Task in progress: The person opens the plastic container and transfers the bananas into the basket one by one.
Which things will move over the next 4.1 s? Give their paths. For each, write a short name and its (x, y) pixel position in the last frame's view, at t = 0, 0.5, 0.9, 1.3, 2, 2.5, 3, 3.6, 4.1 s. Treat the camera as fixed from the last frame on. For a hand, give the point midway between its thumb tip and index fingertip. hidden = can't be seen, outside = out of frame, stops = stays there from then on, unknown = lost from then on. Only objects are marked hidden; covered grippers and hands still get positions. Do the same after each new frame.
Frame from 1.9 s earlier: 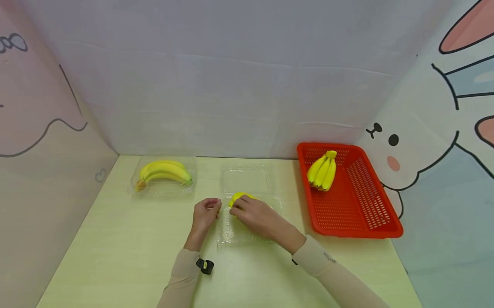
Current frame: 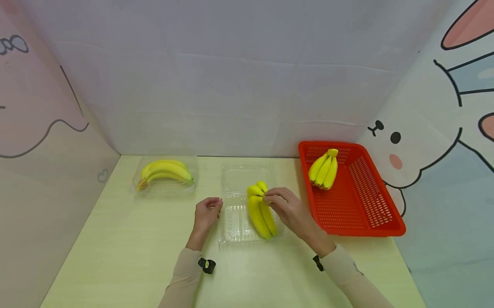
bunch of long yellow bananas: (260, 211) (262, 206) (266, 199) (271, 192) (277, 181) (285, 175) (295, 170) (307, 167) (319, 165)
right hand: (265, 205) (273, 198) (282, 192) (292, 186) (305, 177) (318, 171) (330, 168) (342, 165) (353, 164)

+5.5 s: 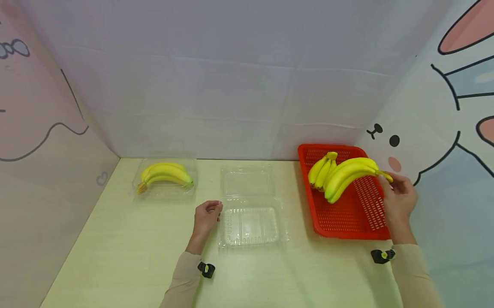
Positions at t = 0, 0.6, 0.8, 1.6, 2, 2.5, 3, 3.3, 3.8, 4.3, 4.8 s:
bunch of long yellow bananas: (348, 171) (354, 176) (355, 178) (350, 184) stops
right hand: (383, 174) (387, 177) (386, 180) (378, 184) (377, 185) (375, 184) (377, 183) (378, 182) (379, 181) (377, 179) (372, 181)

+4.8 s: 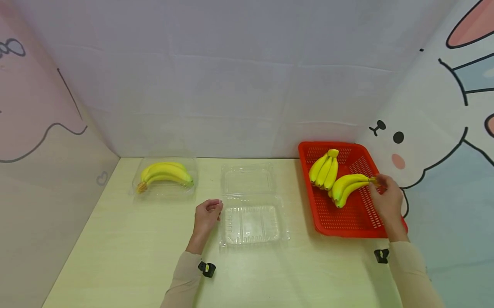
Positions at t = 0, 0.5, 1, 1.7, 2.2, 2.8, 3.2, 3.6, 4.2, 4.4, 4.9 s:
left hand: (220, 203) (220, 204) (221, 204) (221, 204) (221, 204) (221, 204) (221, 204) (222, 204) (225, 202) (227, 201) (230, 197)
right hand: (374, 178) (365, 180) (355, 183) (341, 191) (332, 196) (322, 202) (314, 206) stops

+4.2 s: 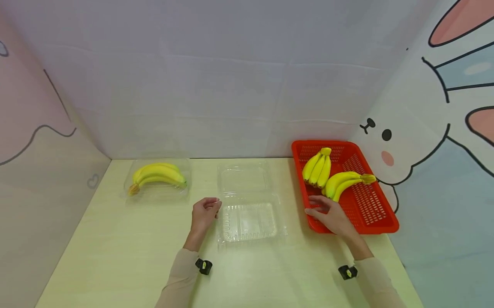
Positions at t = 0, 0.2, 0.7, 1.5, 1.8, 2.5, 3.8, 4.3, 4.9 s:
open clear plastic clamshell container: (248, 204) (250, 204) (253, 202) (260, 198) (263, 197) (268, 195) stops
left hand: (219, 202) (221, 201) (224, 197) (232, 193) (236, 191) (242, 189) (234, 190) (231, 193) (221, 193)

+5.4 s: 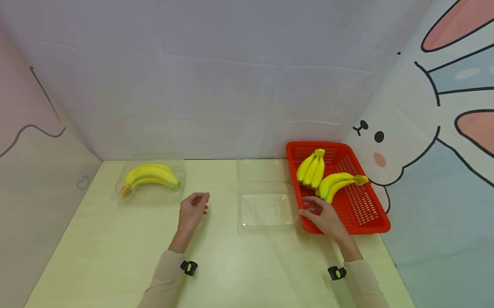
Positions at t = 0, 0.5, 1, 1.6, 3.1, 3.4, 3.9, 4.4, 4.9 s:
left hand: (208, 195) (198, 195) (185, 195) (171, 195) (145, 200) stops

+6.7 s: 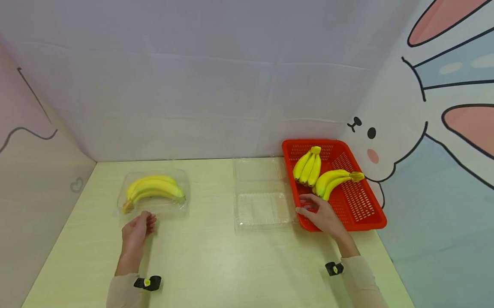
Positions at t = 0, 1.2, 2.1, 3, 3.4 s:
closed clear plastic container of bananas: (154, 192) (157, 202) (162, 212) (168, 220) (170, 223)
left hand: (150, 214) (154, 225) (159, 237) (166, 246) (168, 248)

